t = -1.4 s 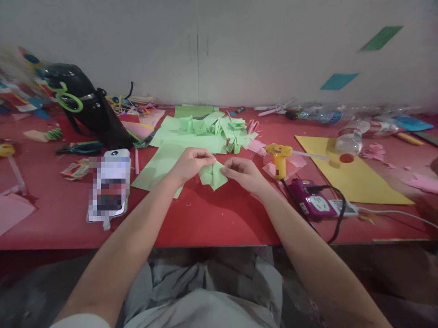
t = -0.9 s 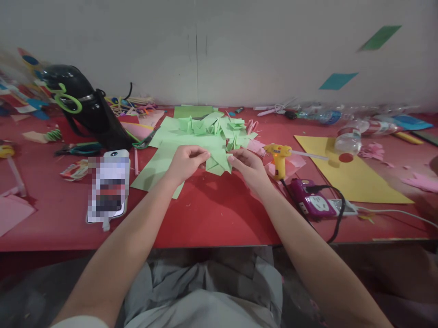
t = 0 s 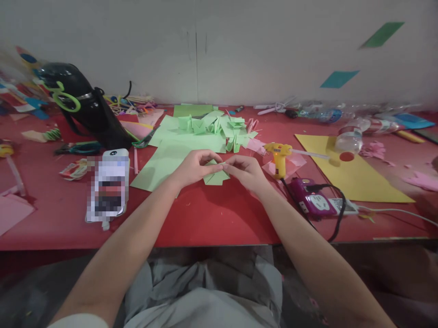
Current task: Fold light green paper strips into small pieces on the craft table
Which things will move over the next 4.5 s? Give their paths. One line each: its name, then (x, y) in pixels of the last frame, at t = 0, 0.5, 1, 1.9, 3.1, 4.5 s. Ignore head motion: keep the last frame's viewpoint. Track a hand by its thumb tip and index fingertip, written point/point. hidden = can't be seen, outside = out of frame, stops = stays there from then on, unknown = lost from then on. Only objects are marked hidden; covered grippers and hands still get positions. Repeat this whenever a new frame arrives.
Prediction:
folded light green paper piece: (216, 174) (216, 177) (219, 169) (217, 162) (217, 167) (218, 161)
left hand: (225, 167)/(221, 165) (224, 166)/(219, 171) (225, 173)/(220, 164) (219, 153)/(213, 151) (215, 148)/(214, 152) (216, 153)/(209, 160)

